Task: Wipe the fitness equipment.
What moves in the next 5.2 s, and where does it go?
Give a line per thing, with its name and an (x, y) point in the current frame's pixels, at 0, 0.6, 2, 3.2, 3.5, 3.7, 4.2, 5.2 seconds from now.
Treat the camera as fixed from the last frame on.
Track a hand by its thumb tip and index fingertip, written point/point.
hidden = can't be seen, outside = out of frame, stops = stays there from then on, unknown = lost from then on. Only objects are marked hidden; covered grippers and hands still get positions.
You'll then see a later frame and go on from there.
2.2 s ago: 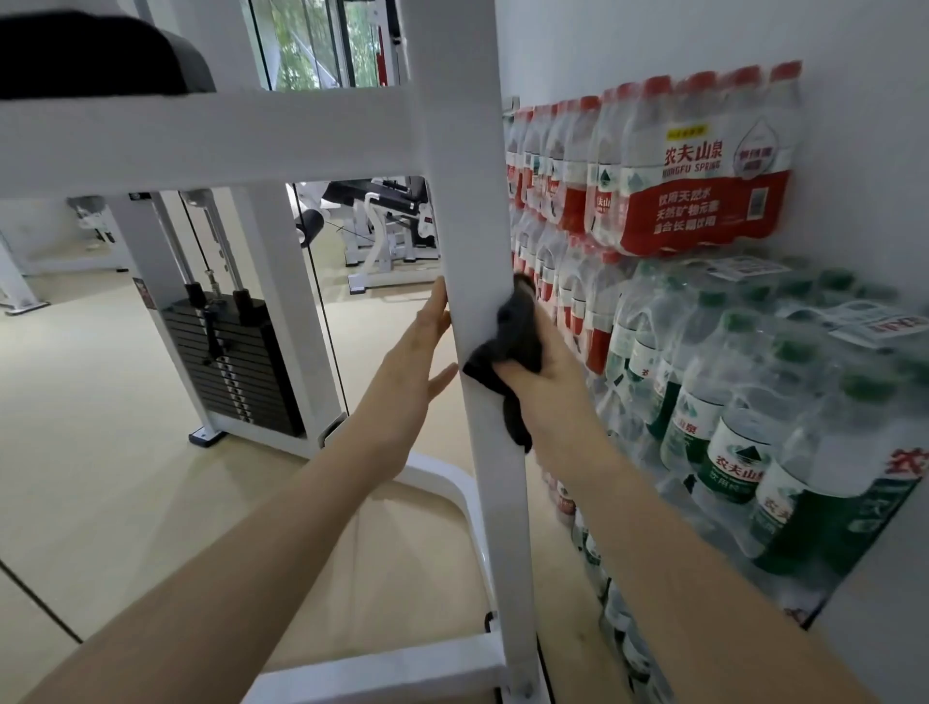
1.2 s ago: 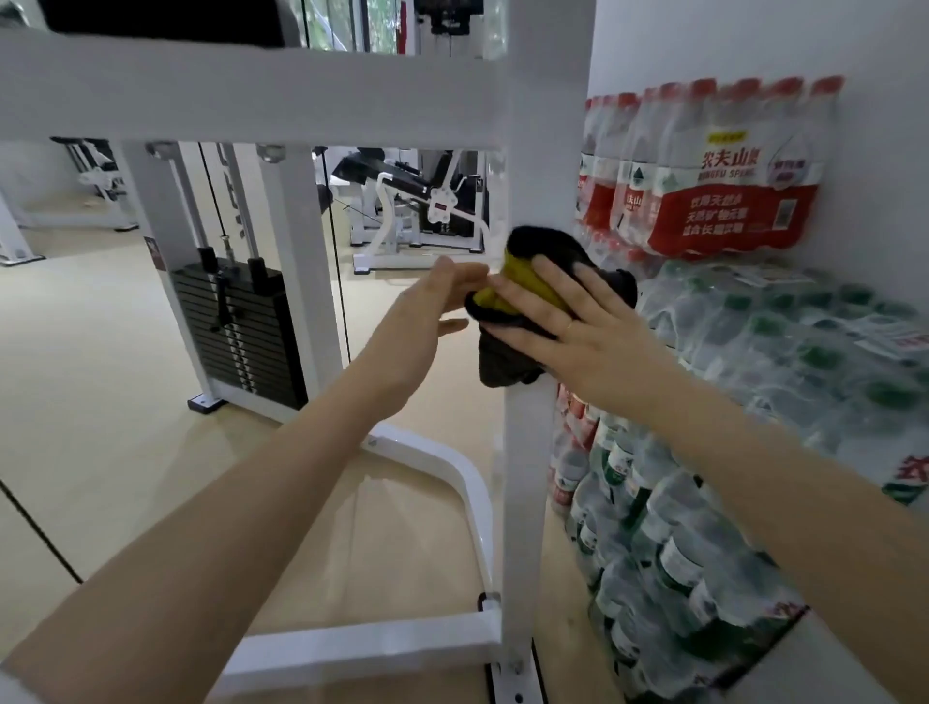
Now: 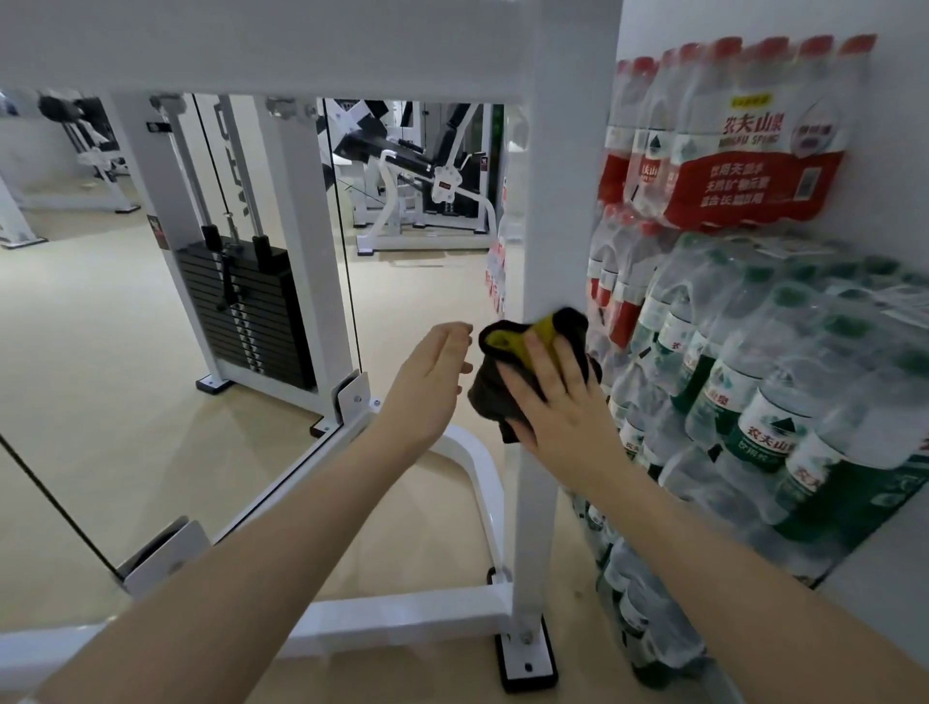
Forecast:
black and yellow cleaning cloth: (531, 360) (538, 455) (536, 606) (472, 596) (441, 608) (473, 601) (454, 606) (336, 612)
left hand: (454, 326)/(476, 323) (511, 413)/(496, 368) (502, 588)/(511, 527) (417, 616)/(425, 573) (389, 618)/(404, 581) (385, 613)/(396, 574) (333, 629)/(345, 581) (193, 683)/(213, 623)
right hand: (507, 399)/(503, 345) (521, 488)/(551, 419) (514, 595)/(522, 584) (482, 613)/(479, 580) (412, 632)/(411, 592) (465, 592)/(475, 565) (427, 630)/(428, 588) (308, 648)/(298, 604)

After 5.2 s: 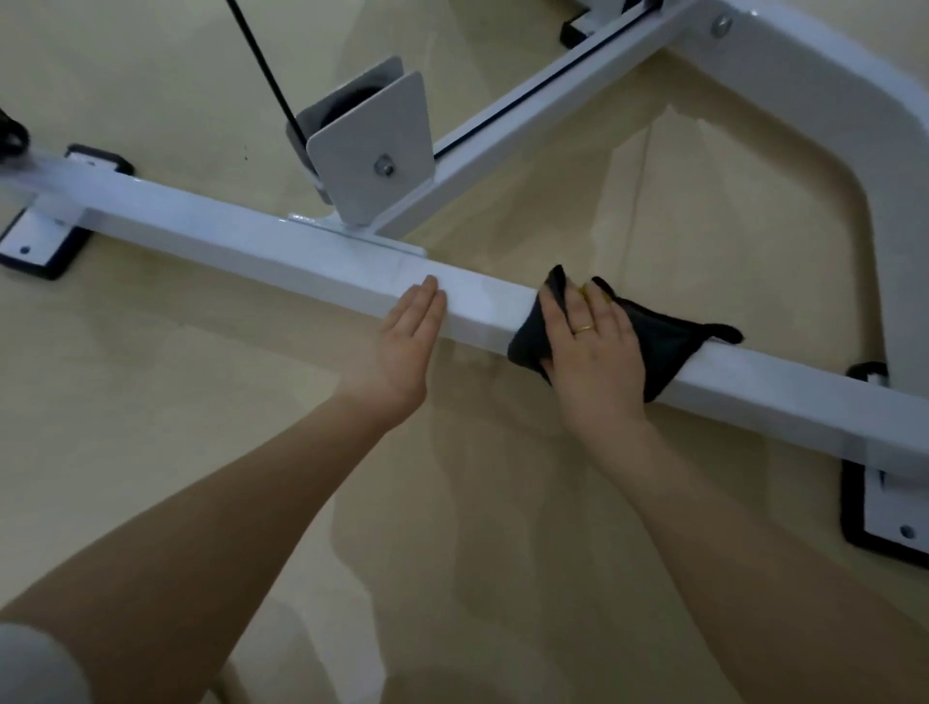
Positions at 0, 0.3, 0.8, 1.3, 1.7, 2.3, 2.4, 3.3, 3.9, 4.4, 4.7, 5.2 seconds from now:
black and yellow cleaning cloth: (610, 334) (549, 321) (404, 273) (505, 303) (735, 387) (578, 341) (538, 331) (301, 254) (178, 224) (168, 207) (118, 195) (335, 262)
left hand: (404, 347)/(433, 278) (369, 352)/(403, 289) (289, 310)/(299, 246) (347, 325)/(332, 243) (452, 355)/(468, 286) (366, 369)/(382, 297) (327, 384)/(335, 305) (58, 252)/(58, 184) (16, 236)/(40, 174) outside (19, 240)/(17, 170) (150, 276)/(157, 207)
right hand: (551, 363)/(551, 299) (515, 349)/(499, 286) (387, 304)/(353, 253) (489, 342)/(448, 281) (681, 392)/(680, 338) (531, 395)/(527, 314) (509, 378)/(486, 305) (288, 293)/(246, 231) (153, 249)/(117, 183) (166, 243)/(153, 177) (109, 219)/(77, 149) (328, 289)/(302, 218)

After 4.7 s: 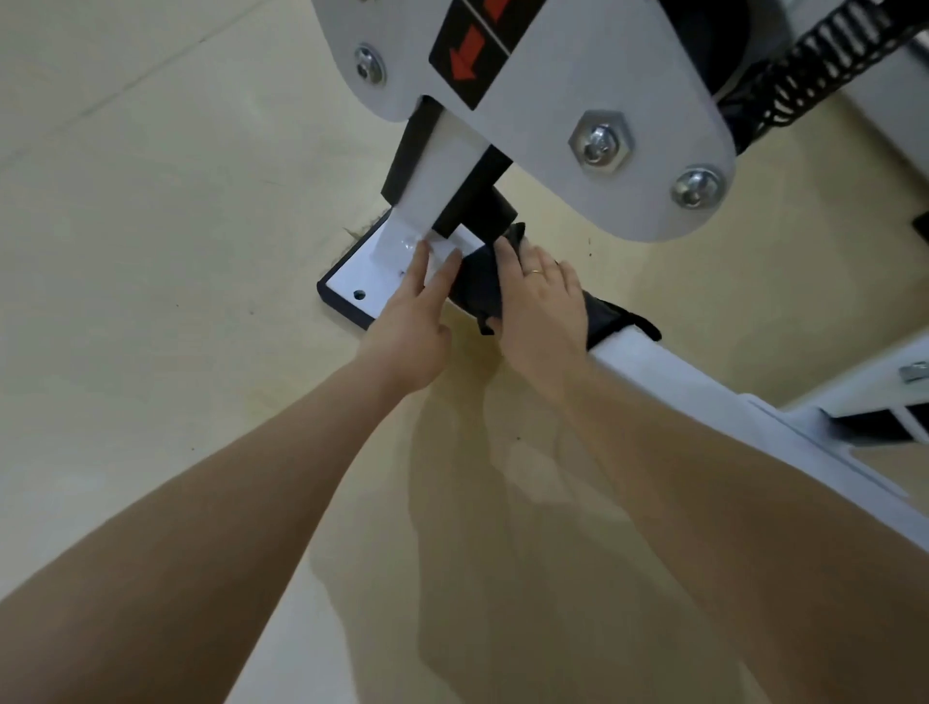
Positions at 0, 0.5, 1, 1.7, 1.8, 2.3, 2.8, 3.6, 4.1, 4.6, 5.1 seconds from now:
black and yellow cleaning cloth: (525, 290) (790, 467) (860, 507) (891, 537) (915, 534) outside outside outside outside outside outside
left hand: (428, 319)/(454, 242) (564, 409)/(601, 337) (573, 418)/(602, 336) (789, 496)/(853, 414) (823, 506)/(908, 439) outside outside/(917, 429) outside/(920, 432) outside outside outside
right hand: (497, 308)/(508, 231) (750, 483)/(754, 398) (849, 536)/(824, 449) (902, 562)/(833, 489) outside/(911, 479) outside outside (917, 395)/(904, 358) outside/(892, 352) outside outside

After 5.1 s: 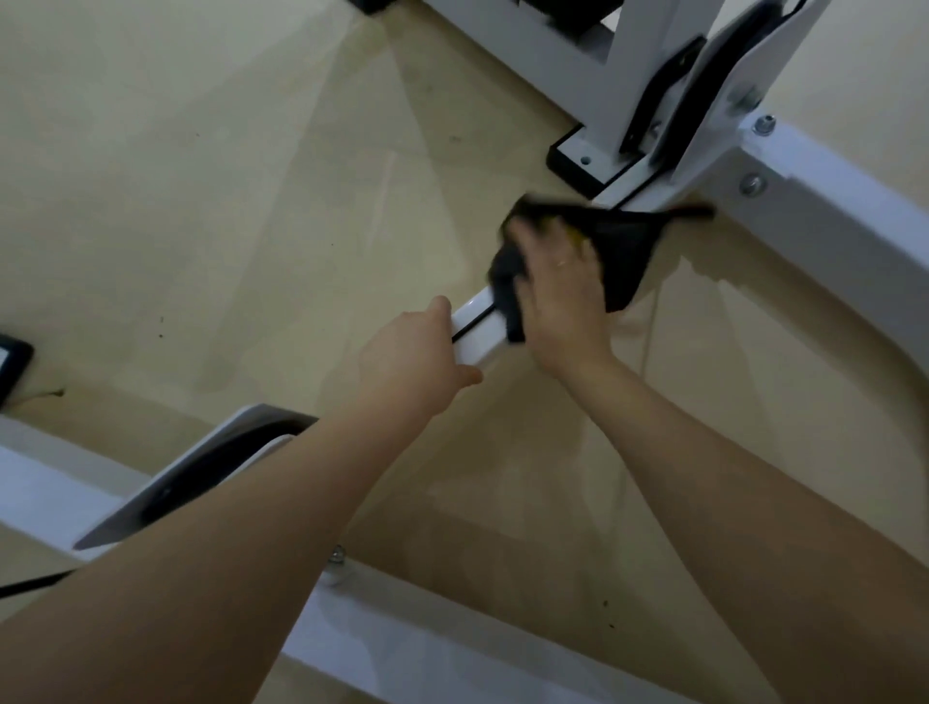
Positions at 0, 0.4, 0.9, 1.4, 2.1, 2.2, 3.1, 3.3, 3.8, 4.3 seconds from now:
black and yellow cleaning cloth: (581, 254) (612, 201) (537, 265) (442, 347) (324, 448) (291, 466) (226, 451) (138, 520) (168, 642) outside
left hand: (482, 362)/(442, 330) (483, 366)/(448, 326) (478, 365)/(450, 326) (380, 461)/(395, 445) (139, 582)/(112, 495) (112, 603)/(121, 498) (160, 569)/(112, 516) (144, 596)/(81, 554) (29, 661)/(33, 572) outside
right hand: (521, 264)/(517, 213) (505, 216)/(526, 236) (458, 272)/(470, 285) (373, 394)/(373, 378) (346, 419)/(355, 387) (288, 470)/(334, 418) (149, 429)/(160, 425) (90, 512)/(66, 494) (155, 655)/(146, 607) outside

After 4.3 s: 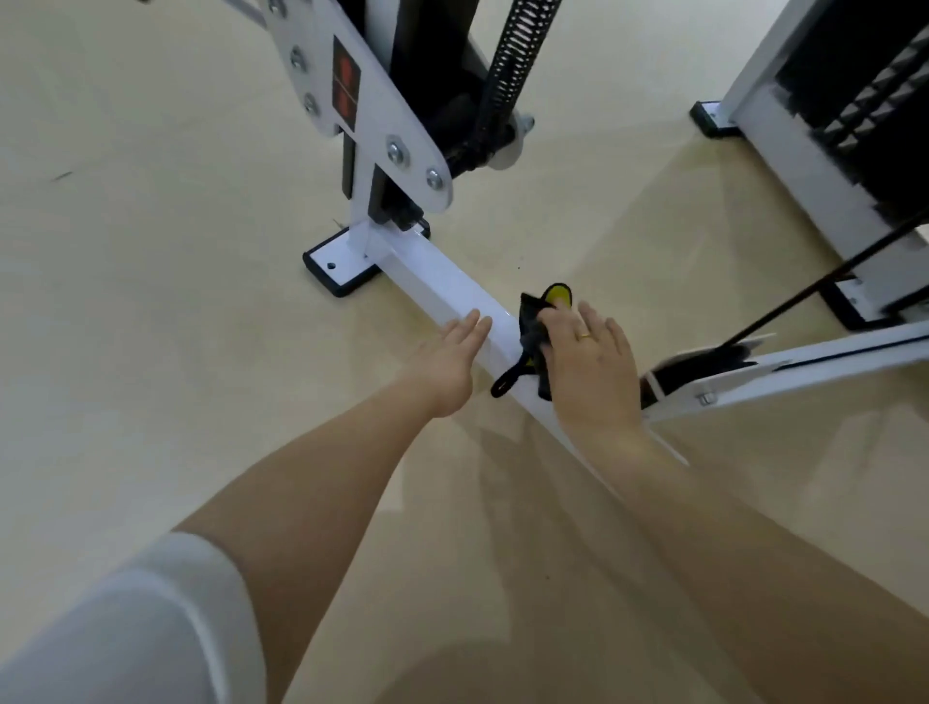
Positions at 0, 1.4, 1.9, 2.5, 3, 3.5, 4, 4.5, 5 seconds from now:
black and yellow cleaning cloth: (540, 334) (329, 88) outside hidden hidden hidden hidden hidden hidden
left hand: (448, 363)/(483, 308) (292, 125)/(312, 82) (305, 102)/(316, 55) unknown
right hand: (551, 340)/(547, 311) (341, 132)/(353, 124) (406, 35)/(401, 44) outside unknown

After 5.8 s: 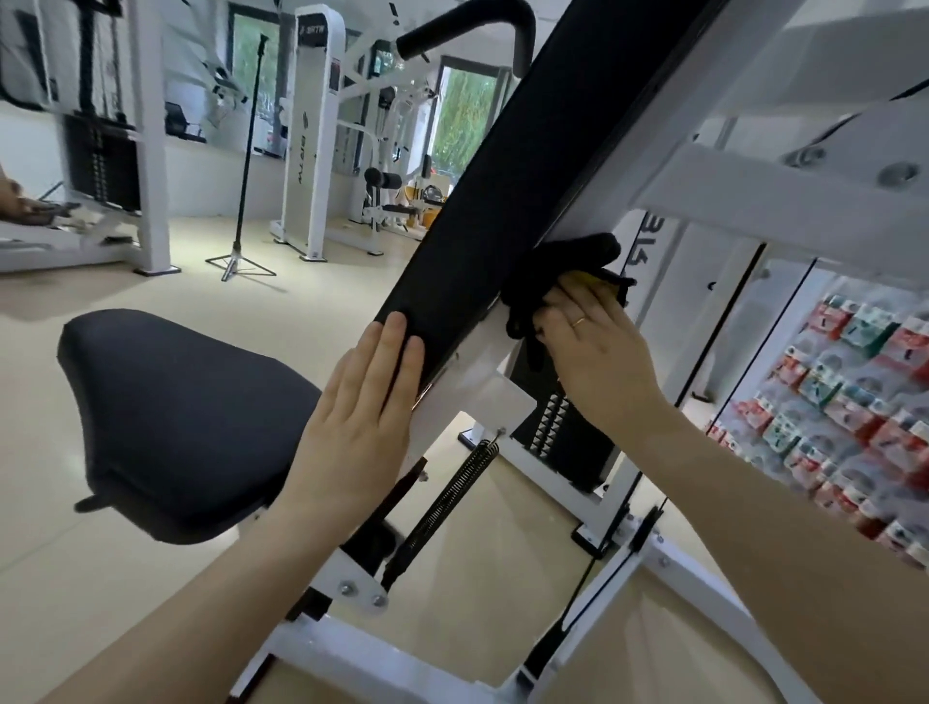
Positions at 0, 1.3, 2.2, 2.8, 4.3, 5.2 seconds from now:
black and yellow cleaning cloth: (563, 279) (351, 514) (315, 550) (313, 546) (269, 666) outside
left hand: (393, 398)/(410, 323) (279, 567)/(315, 495) (185, 553)/(233, 524) (172, 571)/(211, 543) (183, 690)/(209, 646) outside/(297, 681)
right hand: (557, 325)/(544, 317) (365, 579)/(352, 566) (307, 590)/(302, 582) (314, 577)/(295, 556) (249, 695)/(240, 696) outside

